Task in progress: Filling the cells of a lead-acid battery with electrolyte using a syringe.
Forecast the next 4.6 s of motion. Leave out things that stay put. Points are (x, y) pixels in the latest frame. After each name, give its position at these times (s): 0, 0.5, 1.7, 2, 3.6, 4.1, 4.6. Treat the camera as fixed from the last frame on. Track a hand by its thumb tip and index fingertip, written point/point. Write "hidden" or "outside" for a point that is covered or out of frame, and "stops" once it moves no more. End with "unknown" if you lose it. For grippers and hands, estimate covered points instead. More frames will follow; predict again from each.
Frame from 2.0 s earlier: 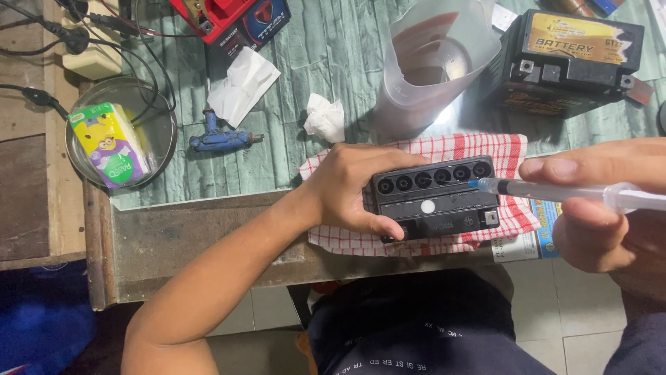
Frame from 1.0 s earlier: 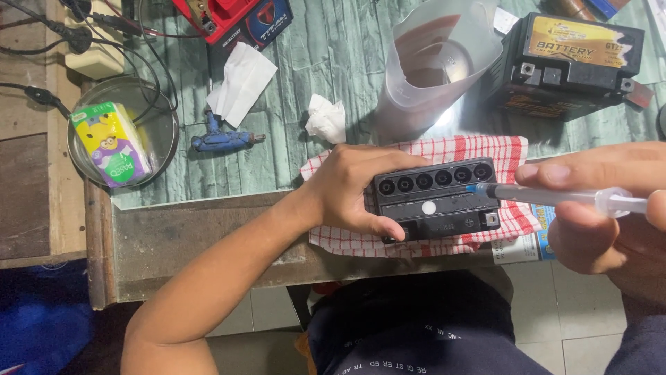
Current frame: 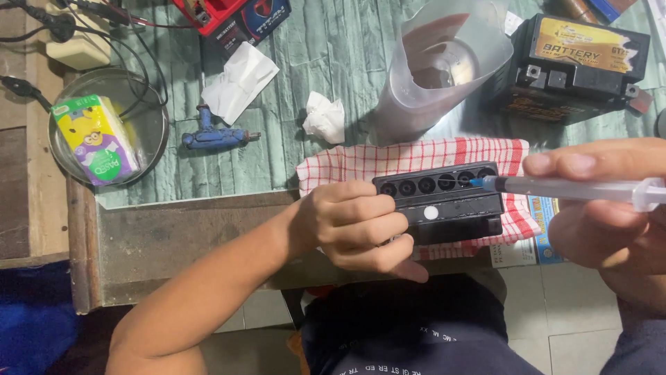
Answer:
clear syringe with blue needle hub: (588, 190) (582, 173) (540, 303) (550, 315) (587, 313) (624, 214) outside
left hand: (429, 275)/(406, 237) (413, 248)/(413, 237) (419, 228)/(411, 203) (411, 213)/(419, 196) (418, 223)/(428, 186) (418, 244)/(402, 214) (416, 223)/(386, 201)
right hand: (603, 212)/(573, 164) (599, 179)/(598, 169) (554, 279)/(534, 261) (566, 299)/(546, 272) (599, 291)/(580, 253) (603, 197)/(582, 185) outside

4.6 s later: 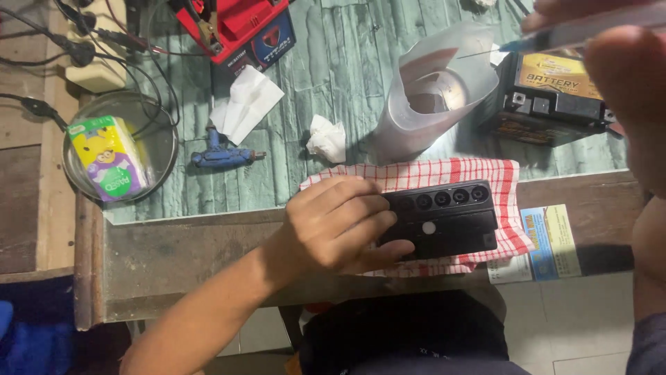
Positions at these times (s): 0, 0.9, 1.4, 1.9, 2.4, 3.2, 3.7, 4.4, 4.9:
left hand: (416, 239)/(388, 218) (595, 63)/outside (510, 42)/(472, 20) (500, 41)/(480, 20) outside outside outside outside outside
right hand: (612, 34)/(530, 14) (511, 55)/(494, 36) (484, 36)/(492, 23) (474, 26)/(502, 49) (473, 20)/(520, 55) (467, 25)/(534, 57) (472, 27)/(525, 59) (460, 35)/(491, 60) (457, 39)/(483, 58)

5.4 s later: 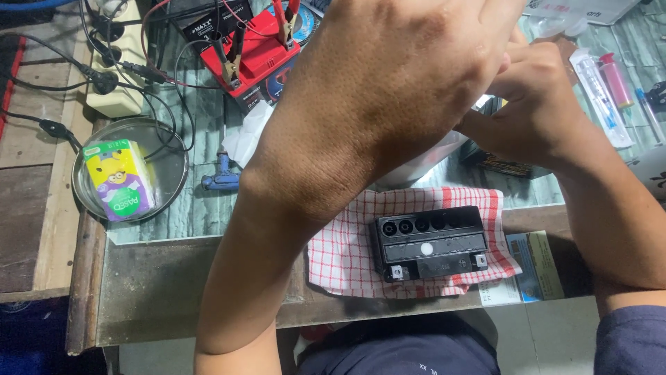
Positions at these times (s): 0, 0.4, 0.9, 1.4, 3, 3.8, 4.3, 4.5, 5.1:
clear syringe with blue needle hub: hidden hidden hidden (499, 41) (545, 52) (560, 46) (539, 220) (549, 244) (483, 288)
left hand: (445, 26)/(458, 44) (386, 28)/(387, 41) (452, 27)/(435, 43) (504, 6)/(461, 23) unknown
right hand: (441, 94)/(478, 111) (435, 101)/(474, 115) (424, 114)/(449, 113) (427, 112)/(456, 110) (489, 97)/(503, 79) (535, 49)/(556, 8) (496, 198)/(482, 208) (506, 221)/(491, 197) (492, 326)/(498, 294)

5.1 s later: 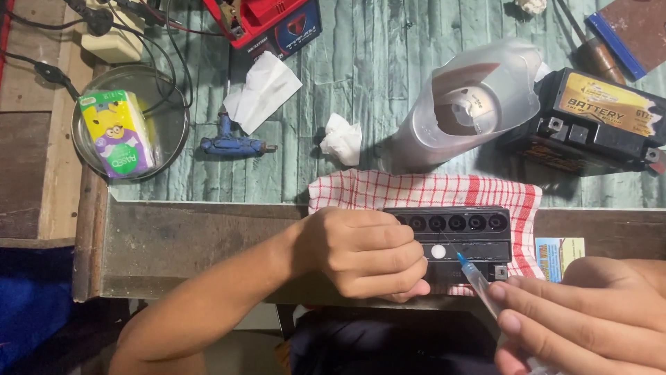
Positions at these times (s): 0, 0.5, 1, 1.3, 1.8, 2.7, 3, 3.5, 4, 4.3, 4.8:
clear syringe with blue needle hub: (494, 304) (496, 313) (497, 314) (499, 315) (504, 313) (522, 311) (533, 308) (549, 287) (549, 297) (538, 309) (539, 310)
right hand: (497, 349)/(511, 314) (503, 361)/(516, 329) (508, 364)/(518, 334) (509, 358)/(524, 331) (512, 358)/(530, 325) (530, 358)/(539, 313) (532, 357)/(542, 300) (566, 306)/(568, 260) (553, 304)/(572, 276) (548, 370)/(558, 304) (554, 373)/(556, 309)

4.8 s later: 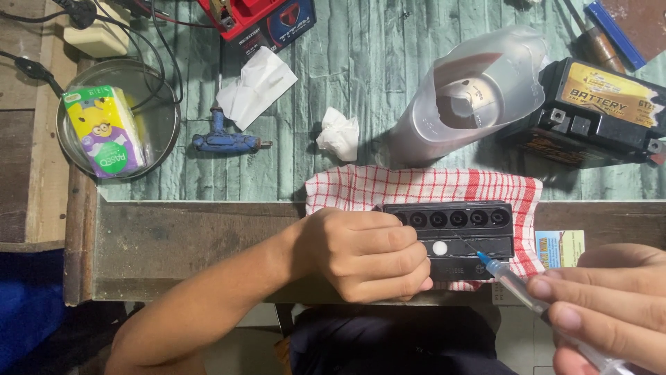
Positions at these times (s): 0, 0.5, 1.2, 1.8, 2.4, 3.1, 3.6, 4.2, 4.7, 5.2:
clear syringe with blue needle hub: (541, 306) (551, 298) (533, 309) (569, 270) (551, 238) (525, 219) (525, 202) (520, 199) (505, 195) (500, 197)
left hand: (431, 276)/(420, 264) (431, 276)/(419, 263) (431, 277)/(419, 263) (433, 276)/(419, 264) (439, 264)/(413, 267) (450, 292)/(432, 277) (446, 293)/(434, 276) (447, 300)/(434, 280) stops
right hand: (556, 369)/(558, 304) (557, 337)/(584, 287) (546, 365)/(552, 308) (579, 295)/(580, 241) (555, 222)/(526, 195) (501, 232)/(583, 200) (506, 214)/(573, 170) (493, 212)/(565, 172) (475, 210)/(546, 171) (473, 211)/(538, 176)

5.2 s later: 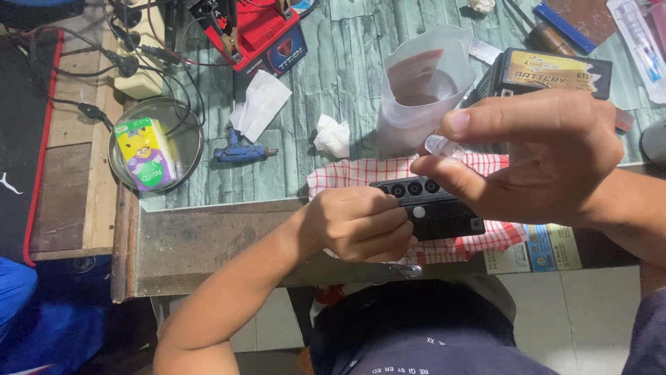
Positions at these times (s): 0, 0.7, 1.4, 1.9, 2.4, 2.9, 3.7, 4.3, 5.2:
clear syringe with blue needle hub: (438, 146) (435, 148) (432, 148) (432, 149) (430, 149) (428, 151) (428, 153) (448, 149) (581, 117)
right hand: (423, 162)/(459, 124) (415, 165)/(457, 127) (414, 163)/(444, 133) (412, 161)/(450, 133) (410, 164)/(441, 140) (408, 165)/(432, 146) (410, 166)/(443, 144) (430, 166)/(460, 141) (619, 94)/(591, 87)

